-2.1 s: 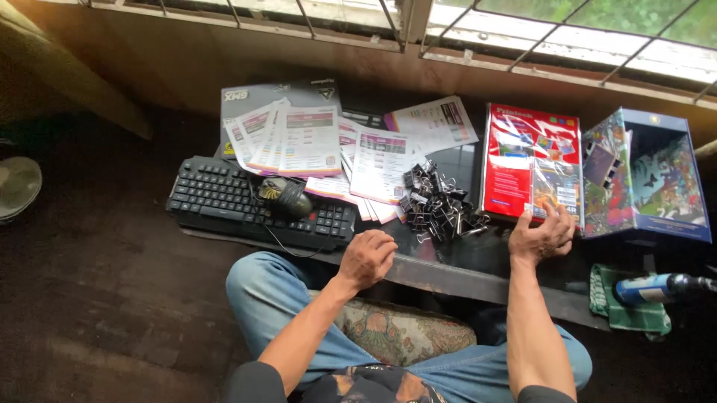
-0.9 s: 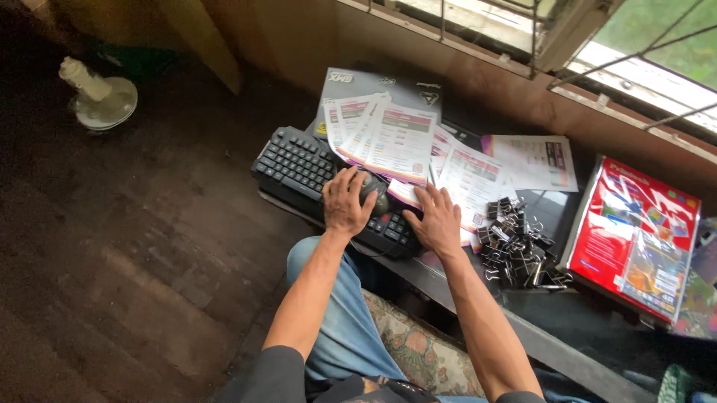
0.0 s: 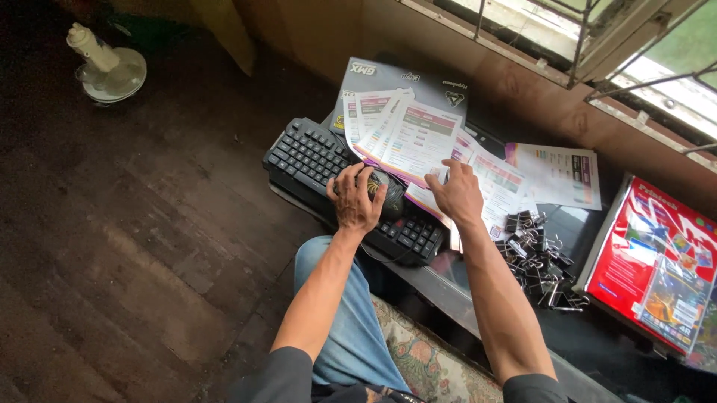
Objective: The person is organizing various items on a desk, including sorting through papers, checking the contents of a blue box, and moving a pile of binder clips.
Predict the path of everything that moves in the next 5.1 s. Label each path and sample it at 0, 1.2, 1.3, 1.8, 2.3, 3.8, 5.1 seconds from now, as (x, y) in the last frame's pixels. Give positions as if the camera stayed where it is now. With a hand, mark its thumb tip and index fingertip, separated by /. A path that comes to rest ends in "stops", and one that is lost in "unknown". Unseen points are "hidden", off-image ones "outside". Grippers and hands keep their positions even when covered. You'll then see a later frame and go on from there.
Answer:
stack of white and purple flyers: (409, 137) (413, 131) (416, 133) (410, 126) (418, 146) (378, 163) (368, 137)
left hand: (386, 185)/(372, 169) (382, 136)/(362, 121) (385, 140)/(363, 122) (388, 132)/(376, 124) (398, 155)/(386, 139) (351, 162)/(350, 156) (349, 143)/(349, 138)
right hand: (428, 174)/(443, 164) (422, 176)/(436, 160) (422, 175)/(436, 160) (432, 166)/(447, 157) (434, 157)/(439, 159) (402, 161)/(399, 153) (381, 140)/(383, 132)

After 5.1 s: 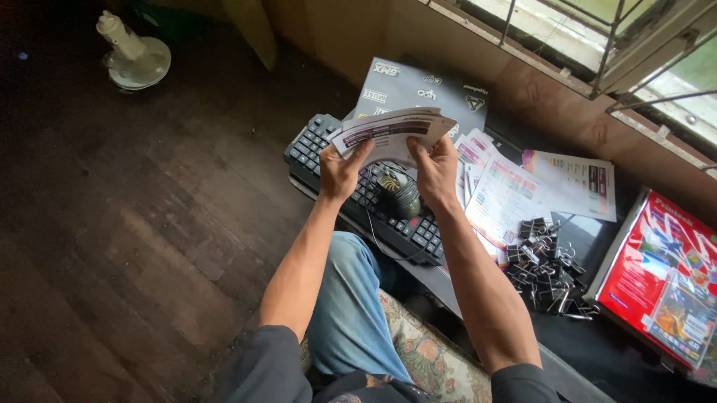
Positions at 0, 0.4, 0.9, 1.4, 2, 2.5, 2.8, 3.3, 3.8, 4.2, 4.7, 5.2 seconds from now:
stack of white and purple flyers: (392, 134) (368, 143) (372, 142) (384, 138) (462, 146) (472, 192) (490, 193) stops
black binder clip: hidden hidden hidden hidden hidden hidden hidden hidden hidden (585, 333) (576, 323) outside
left hand: (375, 139)/(374, 135) (362, 146)/(356, 141) (368, 146)/(357, 134) (371, 150)/(365, 145) (452, 164)/(441, 157) (461, 192)/(452, 168) (472, 224)/(474, 210) (506, 287)/(512, 277) (500, 283)/(502, 270) stops
right hand: (406, 138)/(409, 130) (390, 149)/(391, 139) (396, 149)/(399, 138) (405, 150)/(400, 142) (492, 170)/(496, 158) (490, 224)/(507, 209) (538, 256)/(547, 243) (585, 313)/(581, 303) (560, 316)/(566, 315) (583, 320)/(588, 328) (577, 315)/(579, 316) outside

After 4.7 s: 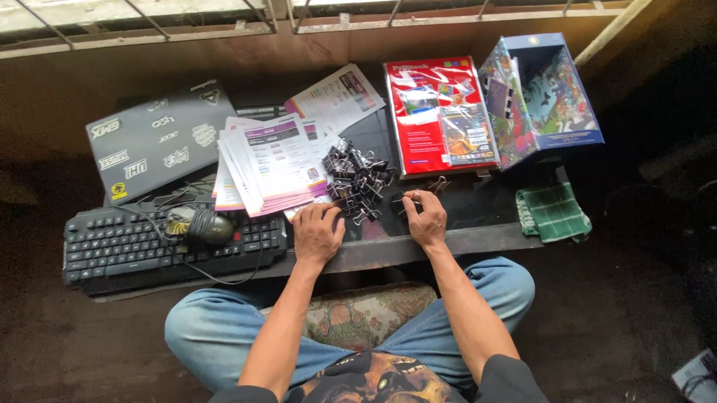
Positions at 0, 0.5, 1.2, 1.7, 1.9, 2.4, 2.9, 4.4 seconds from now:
black binder clip: (408, 203) (541, 120) hidden hidden hidden hidden hidden hidden
black binder clip: (438, 185) (438, 185) (438, 185) (438, 185) (440, 186) (462, 169) (540, 119) hidden
right hand: (403, 197)/(406, 195) (561, 118)/(556, 121) (551, 116)/(554, 116) (468, 163)/(467, 161) (440, 179)/(445, 171) (474, 166)/(472, 169) (550, 126)/(553, 125) (395, 172)/(390, 165)

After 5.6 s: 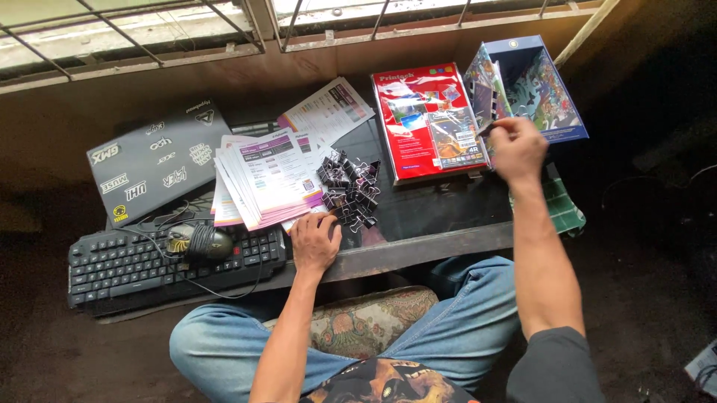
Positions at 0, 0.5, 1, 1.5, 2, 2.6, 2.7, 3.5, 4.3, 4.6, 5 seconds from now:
black binder clip: (486, 129) (527, 125) hidden hidden hidden hidden hidden hidden hidden hidden hidden
black binder clip: hidden hidden (373, 168) (372, 168) (374, 170) (528, 116) (526, 120) hidden hidden hidden hidden
black binder clip: hidden hidden hidden hidden hidden hidden hidden (362, 171) (364, 168) (432, 134) (530, 115)
right hand: (497, 131)/(495, 124) (546, 122)/(547, 116) (500, 126)/(500, 121) (383, 169)/(374, 159) (383, 171)/(379, 170) (525, 118)/(530, 106) (524, 125)/(528, 110) (370, 177)/(368, 169) (370, 174)/(372, 171) (436, 138)/(435, 138) (529, 121)/(534, 116)

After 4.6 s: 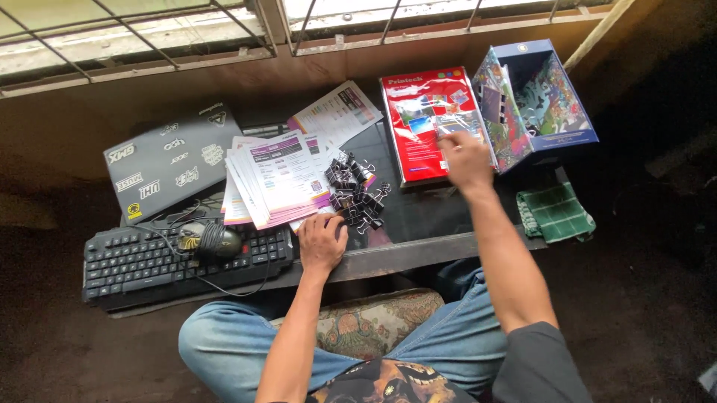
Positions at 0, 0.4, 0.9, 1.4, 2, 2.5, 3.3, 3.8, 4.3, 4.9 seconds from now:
black binder clip: (439, 137) (538, 119) hidden hidden hidden hidden hidden hidden hidden hidden
black binder clip: (382, 191) (382, 191) (382, 191) (379, 194) (436, 159) (530, 125) hidden hidden hidden hidden
black binder clip: hidden hidden hidden hidden (377, 200) (377, 200) (377, 199) (415, 168) (534, 124) (534, 127)
right hand: (442, 141)/(442, 140) (537, 124)/(542, 120) (481, 140)/(480, 136) (389, 193)/(384, 185) (438, 160)/(441, 157) (530, 126)/(532, 123) (378, 193)/(382, 189) (423, 163)/(425, 164) (543, 122)/(545, 123) (548, 135)/(551, 130)

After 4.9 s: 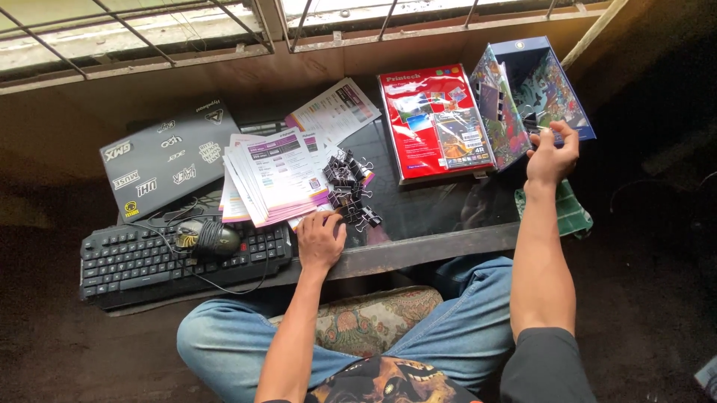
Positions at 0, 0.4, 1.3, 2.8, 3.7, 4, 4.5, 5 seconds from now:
black binder clip: hidden hidden (360, 170) (496, 135) hidden hidden hidden hidden
black binder clip: hidden hidden hidden (346, 157) (347, 155) (358, 152) (462, 124) (529, 132)
right hand: (546, 133)/(549, 128) (526, 134)/(528, 128) (367, 172)/(359, 159) (487, 140)/(501, 123) (349, 164)/(347, 148) (360, 161)/(358, 142) (460, 130)/(466, 122) (522, 139)/(535, 136)

